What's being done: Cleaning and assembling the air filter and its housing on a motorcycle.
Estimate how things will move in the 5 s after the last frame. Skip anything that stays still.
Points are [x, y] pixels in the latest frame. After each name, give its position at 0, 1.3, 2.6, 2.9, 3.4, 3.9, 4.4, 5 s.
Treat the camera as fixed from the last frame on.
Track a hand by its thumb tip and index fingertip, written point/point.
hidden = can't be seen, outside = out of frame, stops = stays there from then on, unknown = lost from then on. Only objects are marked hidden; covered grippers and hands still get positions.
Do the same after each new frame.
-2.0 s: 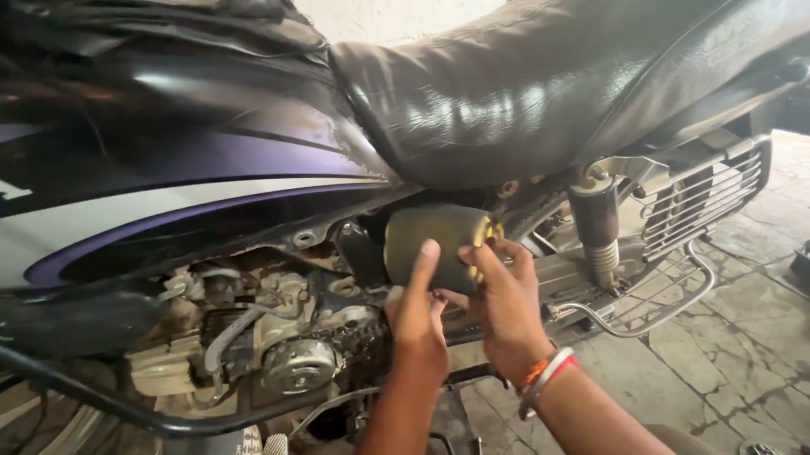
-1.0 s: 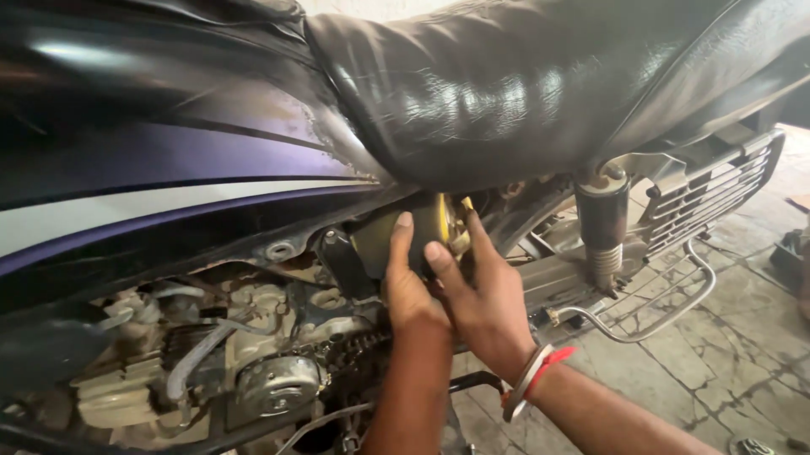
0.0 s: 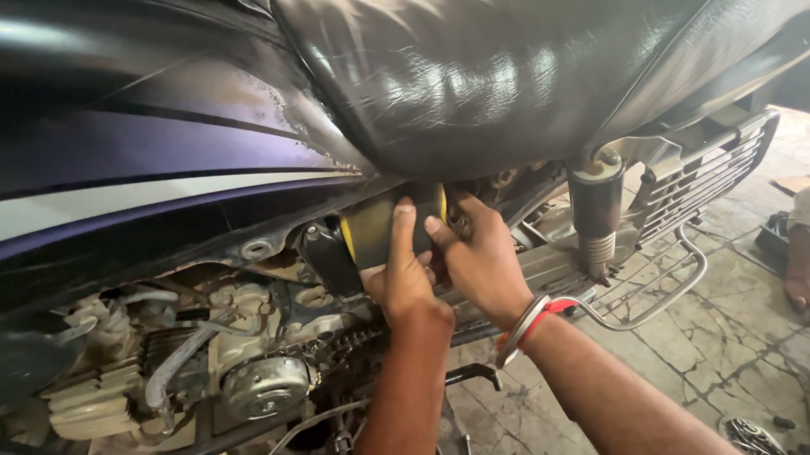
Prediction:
foam air filter with yellow rims: [392, 225] [389, 224] [378, 224] [375, 225] [379, 225] [376, 225] [372, 227] [383, 230]
left hand: [406, 209]/[388, 209] [400, 207]/[398, 203] [386, 215]/[397, 202] [385, 217]/[382, 200] [392, 211]/[393, 197] [391, 220]/[387, 198] [371, 222]/[412, 204] [378, 209]/[411, 206]
right hand: [430, 222]/[433, 216] [429, 221]/[435, 197] [444, 247]/[439, 184] [445, 243]/[435, 184] [445, 235]/[432, 209] [442, 238]/[429, 203] [436, 231]/[428, 213] [454, 215]/[441, 223]

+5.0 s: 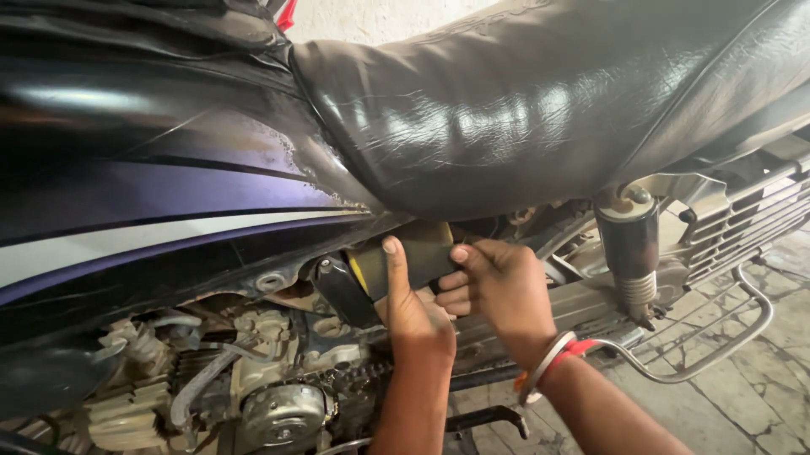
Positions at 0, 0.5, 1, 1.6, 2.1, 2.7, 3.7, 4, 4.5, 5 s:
foam air filter with yellow rims: [402, 258] [401, 235] [415, 224] [432, 211] [432, 211] hidden hidden hidden hidden hidden
black plastic air filter cover: hidden hidden outside outside outside [420, 327] [420, 277] [423, 268] [424, 265] [387, 266]
left hand: [384, 243]/[421, 238] [386, 267]/[405, 259] [296, 367]/[315, 364] [284, 386]/[302, 385] [332, 340]/[355, 337] [377, 327]/[331, 292] [380, 303]/[329, 285] [376, 301]/[316, 288] [375, 295]/[308, 293] [383, 288]/[292, 289]
right hand: [460, 248]/[449, 255] [444, 247]/[453, 257] outside outside outside [511, 261]/[508, 230] [486, 233]/[520, 214] [473, 237]/[516, 219] [466, 236]/[525, 222] [406, 234]/[447, 194]

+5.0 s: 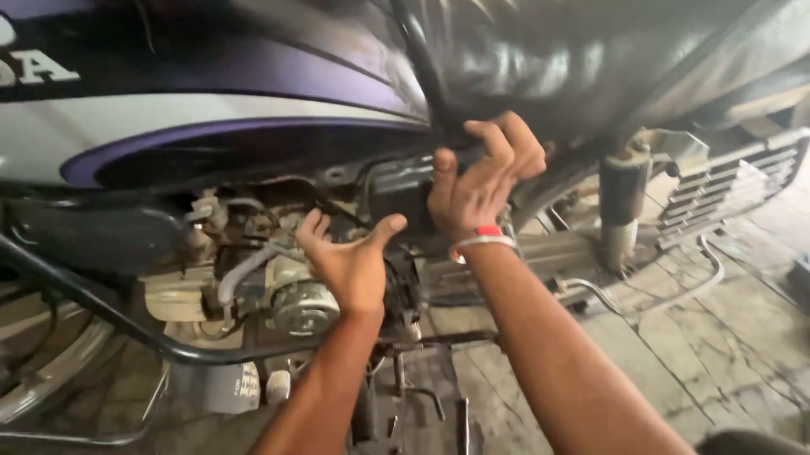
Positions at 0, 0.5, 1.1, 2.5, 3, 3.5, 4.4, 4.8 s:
black plastic air filter cover: [418, 196] [443, 198] stops
yellow and green screwdriver: outside outside outside [427, 437] outside outside [504, 208] [580, 221]
small metal screw: hidden hidden hidden hidden hidden hidden [467, 141] [563, 137]
left hand: [402, 225]/[318, 222] [394, 229]/[319, 222] [358, 253]/[315, 241] [327, 255]/[321, 257] [326, 257]/[322, 261] [340, 260]/[339, 264] [463, 218]/[490, 218] [505, 244]/[513, 245]
right hand: [442, 165]/[480, 134] [439, 370]/[451, 357] outside [417, 453]/outside outside outside [489, 234]/[489, 220] [524, 248]/[533, 235]

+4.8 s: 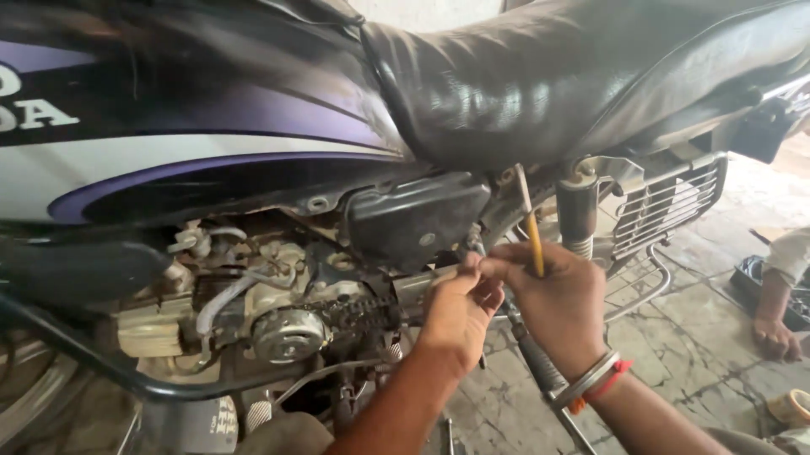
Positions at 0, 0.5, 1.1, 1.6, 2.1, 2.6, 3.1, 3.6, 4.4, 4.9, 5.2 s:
yellow and green screwdriver: [535, 243] [461, 312] [467, 347] [450, 345] [443, 345] [419, 324] [417, 320] [418, 326] [429, 325] stops
small metal screw: [519, 169] [402, 280] [400, 294] [398, 303] [400, 304] [394, 276] stops
left hand: [475, 263]/[482, 264] [443, 281]/[458, 291] [393, 294]/[401, 294] [388, 292]/[401, 299] [392, 294]/[402, 298] [389, 279]/[400, 280] [387, 278]/[399, 281] [405, 298]/[416, 293] [418, 297]/[424, 302] stops
right hand: [491, 267]/[498, 255] [462, 329]/[462, 311] [461, 372]/[455, 359] [459, 373]/[466, 382] [448, 370]/[446, 368] [424, 351]/[415, 361] [422, 345]/[411, 356] [431, 330]/[413, 339] [446, 333]/[438, 357] stops

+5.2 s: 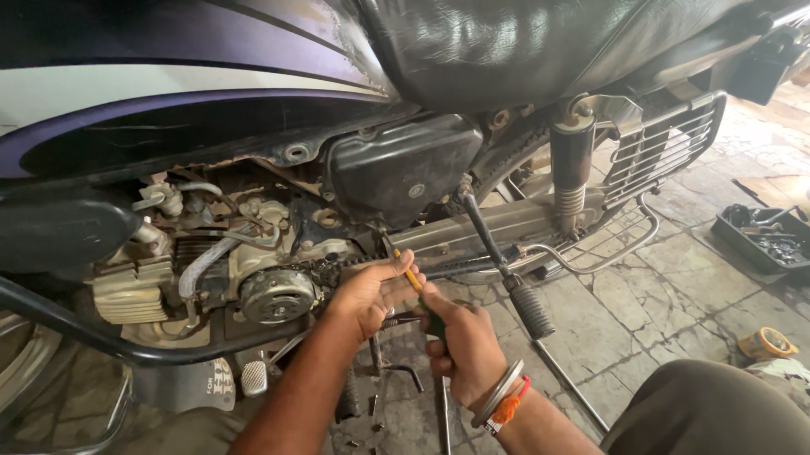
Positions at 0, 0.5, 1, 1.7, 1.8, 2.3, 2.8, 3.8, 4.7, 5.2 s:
yellow and green screwdriver: [415, 282] [413, 278] [414, 275] [410, 268] [407, 270] [408, 274] [383, 283] [374, 294] [359, 261] [357, 253]
small metal screw: hidden hidden hidden hidden hidden hidden hidden [326, 249] [333, 205] [332, 202]
left hand: [405, 256]/[410, 263] [408, 257]/[411, 264] [409, 253]/[412, 259] [386, 245]/[390, 265] [374, 259]/[378, 283] [365, 308]/[363, 308] [332, 260]/[343, 264] [316, 234]/[328, 246] [324, 204]/[338, 208] [324, 200]/[342, 206]
right hand: [430, 288]/[425, 312] [422, 289]/[426, 325] [415, 303]/[437, 311] [428, 292]/[434, 302] [426, 293]/[431, 299] [416, 303]/[423, 295] [407, 308]/[402, 332] [396, 327]/[402, 308] [370, 293]/[371, 279] [369, 298]/[373, 271]

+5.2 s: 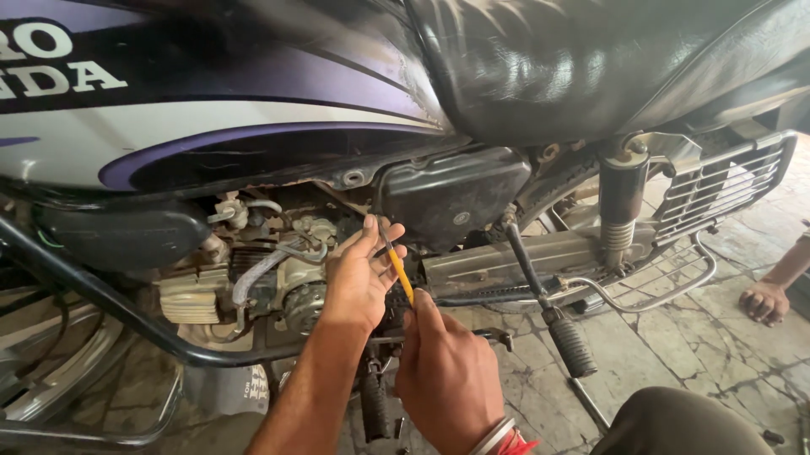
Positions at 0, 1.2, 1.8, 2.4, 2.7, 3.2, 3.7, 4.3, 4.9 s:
left hand: [370, 218]/[386, 225] [395, 235]/[395, 245] [394, 237]/[401, 247] [402, 246]/[409, 251] [387, 249]/[398, 246] [385, 248]/[401, 246] [388, 247]/[401, 251] [390, 238]/[400, 246] [396, 234]/[398, 247]
right hand: [411, 321]/[416, 293] [407, 331]/[429, 321] [423, 301]/[408, 333] [425, 293]/[421, 316] [429, 290]/[407, 318] [398, 316]/[426, 328] [392, 321]/[424, 327] [403, 308]/[422, 326] [403, 299]/[427, 329]

